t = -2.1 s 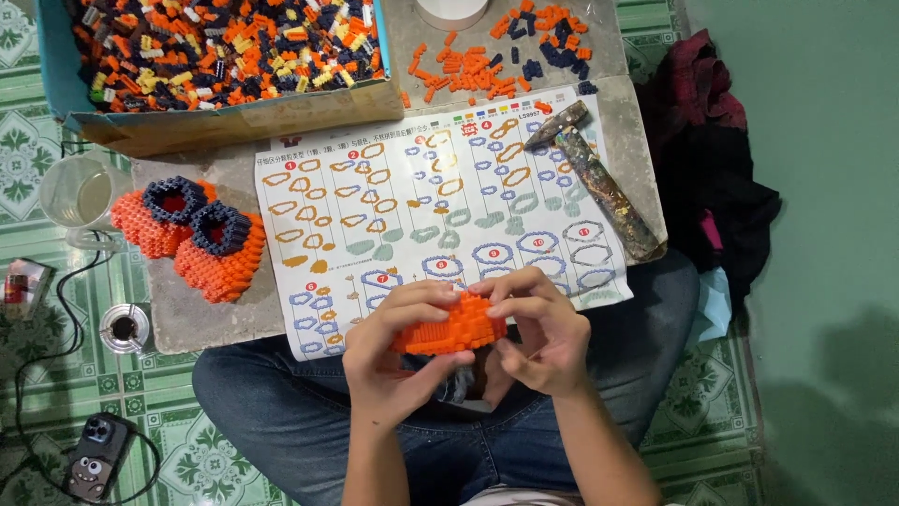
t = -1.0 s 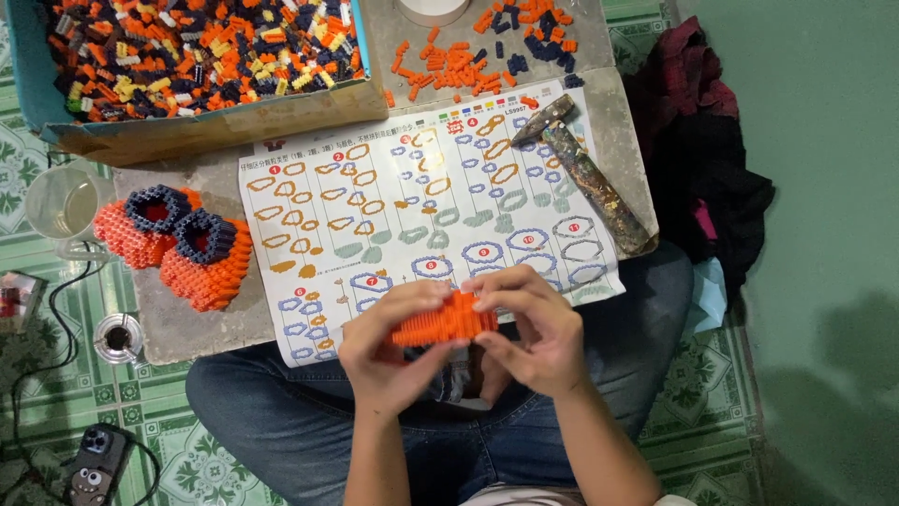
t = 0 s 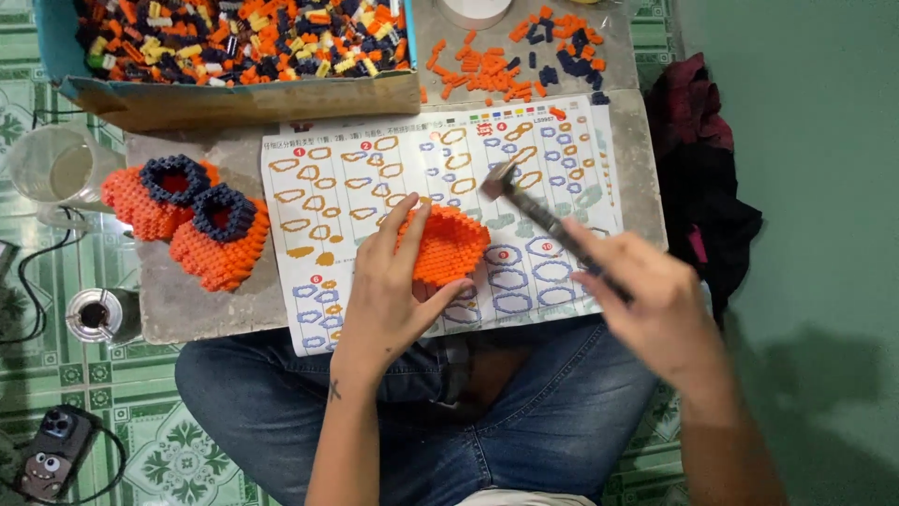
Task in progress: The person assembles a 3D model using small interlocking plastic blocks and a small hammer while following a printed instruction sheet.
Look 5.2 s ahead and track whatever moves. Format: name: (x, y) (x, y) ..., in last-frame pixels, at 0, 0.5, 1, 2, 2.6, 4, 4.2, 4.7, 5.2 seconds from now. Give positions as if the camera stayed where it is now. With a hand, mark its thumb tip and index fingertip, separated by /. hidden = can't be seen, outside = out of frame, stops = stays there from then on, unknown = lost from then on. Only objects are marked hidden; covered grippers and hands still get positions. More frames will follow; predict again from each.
orange block model piece: (447, 245) (451, 244) (453, 245) (455, 240) (456, 236) (433, 249) (439, 258) (451, 259) (457, 261)
small worn hammer: (548, 225) (515, 236) (515, 247) (525, 294) (504, 299) (548, 273) (545, 269) (518, 256) (516, 260)
left hand: (468, 284)/(427, 206) (465, 282)/(428, 206) (460, 282)/(429, 206) (457, 287)/(432, 206) (460, 289)/(423, 201) (441, 279)/(423, 218) (428, 261)/(429, 217) (479, 270)/(411, 207) (488, 268)/(418, 210)
right hand: (578, 274)/(568, 223) (554, 291)/(537, 236) (554, 292)/(537, 245) (567, 338)/(549, 302) (548, 341)/(531, 306) (565, 342)/(576, 279) (569, 325)/(570, 279) (556, 310)/(544, 271) (551, 309)/(538, 271)

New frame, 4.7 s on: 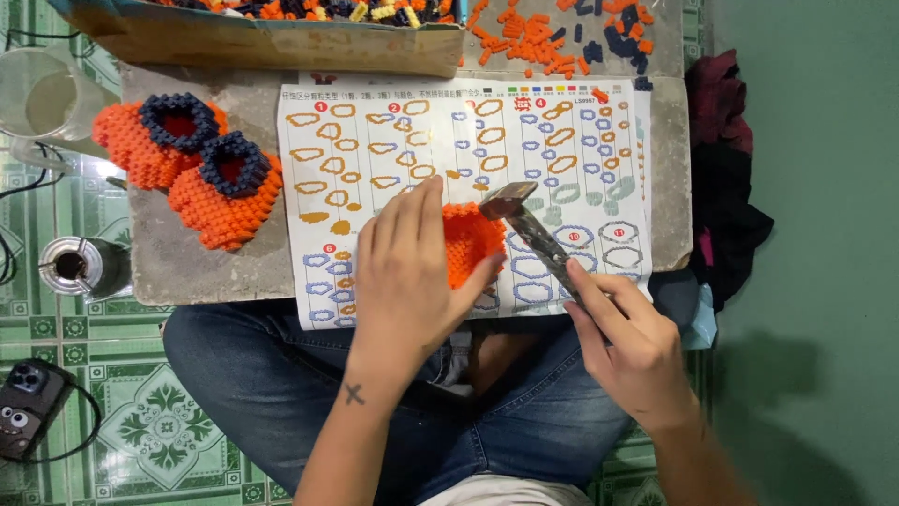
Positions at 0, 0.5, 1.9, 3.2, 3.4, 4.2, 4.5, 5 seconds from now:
orange block model piece: (469, 242) (472, 243) (475, 242) (471, 241) (471, 241) (473, 288) (480, 316) (482, 311)
small worn hammer: (544, 246) (543, 250) (540, 249) (578, 266) (565, 265) (560, 207) (535, 203) (553, 213)
left hand: (497, 256)/(431, 180) (504, 254)/(435, 184) (508, 255)/(438, 186) (502, 252)/(435, 182) (501, 253)/(434, 183) (495, 333)/(491, 241) (496, 372)/(503, 291) (498, 368)/(506, 289)
right hand: (573, 305)/(569, 264) (570, 305)/(566, 264) (574, 305)/(570, 259) (595, 330)/(603, 285) (594, 332)/(599, 286) (595, 248)/(569, 227) (577, 274)/(543, 220) (569, 275)/(582, 226)

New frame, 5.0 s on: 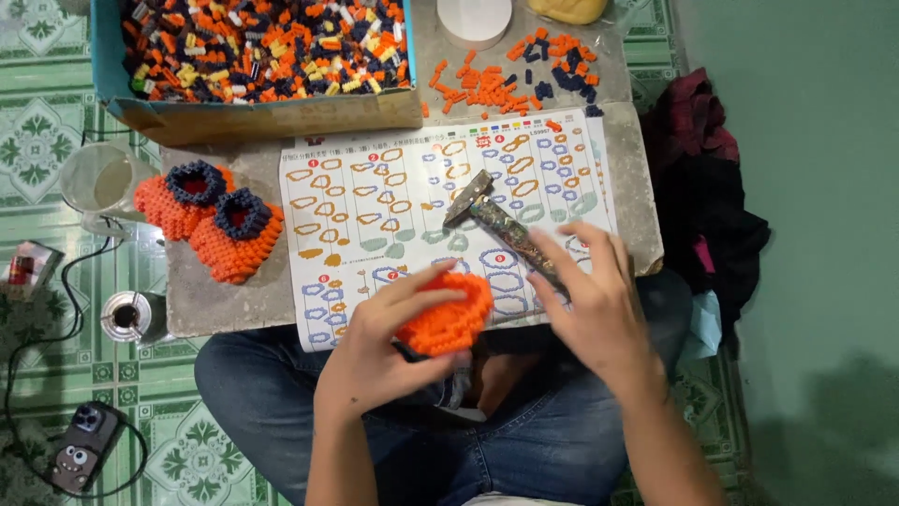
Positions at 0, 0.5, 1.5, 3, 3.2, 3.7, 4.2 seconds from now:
orange block model piece: (445, 315) (444, 251) (450, 250) (444, 296) (446, 319) (447, 360) (443, 360)
small worn hammer: (508, 231) (511, 217) (515, 269) (528, 222) (527, 226) (544, 242) (544, 242)
left hand: (464, 364)/(464, 294) (473, 287)/(427, 215) (477, 279)/(427, 210) (472, 339)/(442, 254) (470, 371)/(453, 278) (462, 414)/(473, 322) (459, 408)/(470, 319)
right hand: (534, 283)/(532, 237) (553, 264)/(533, 216) (558, 323)/(542, 276) (567, 283)/(537, 237) (533, 301)/(529, 247) (490, 378)/(487, 350) (486, 381)/(485, 354)

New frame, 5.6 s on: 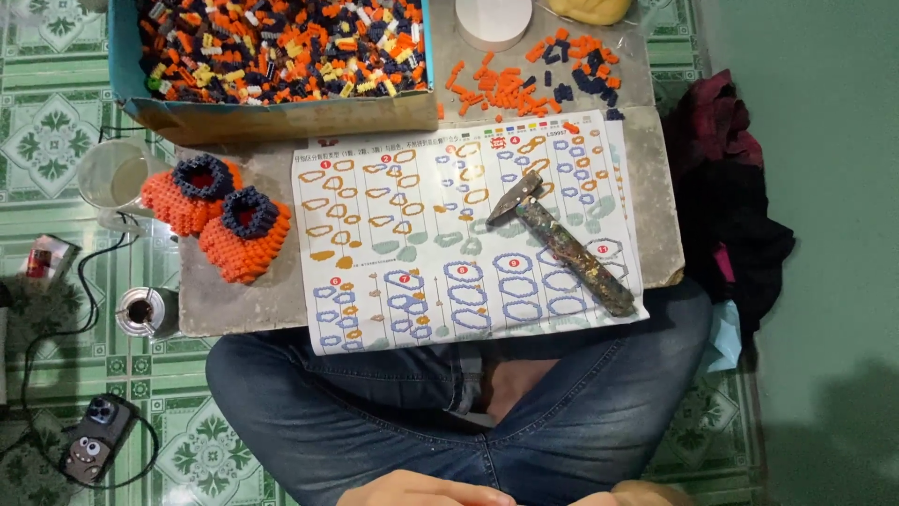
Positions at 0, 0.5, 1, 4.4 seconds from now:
orange block model piece: hidden hidden (500, 486) (498, 425)

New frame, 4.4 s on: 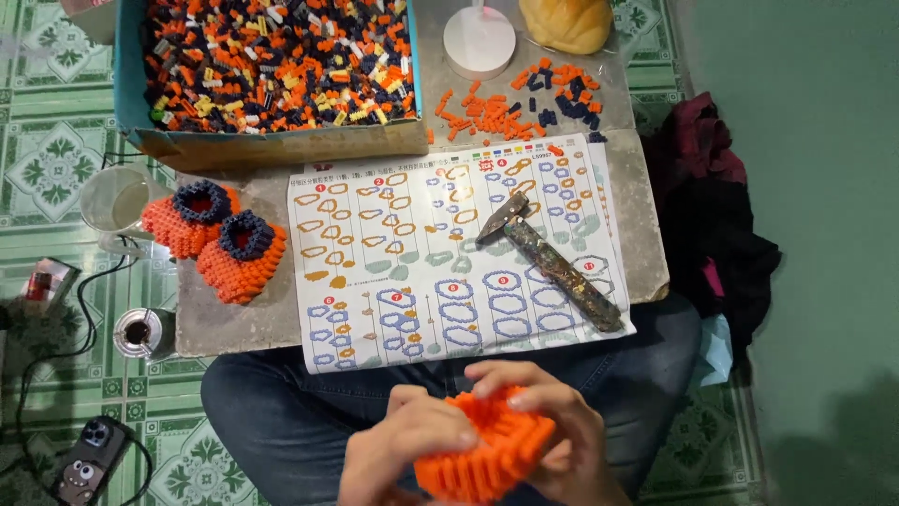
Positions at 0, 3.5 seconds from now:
orange block model piece: (486, 447) (524, 454)
left hand: (464, 494)/(469, 449) (477, 459)/(498, 475)
right hand: (530, 461)/(511, 409) (540, 433)/(535, 432)

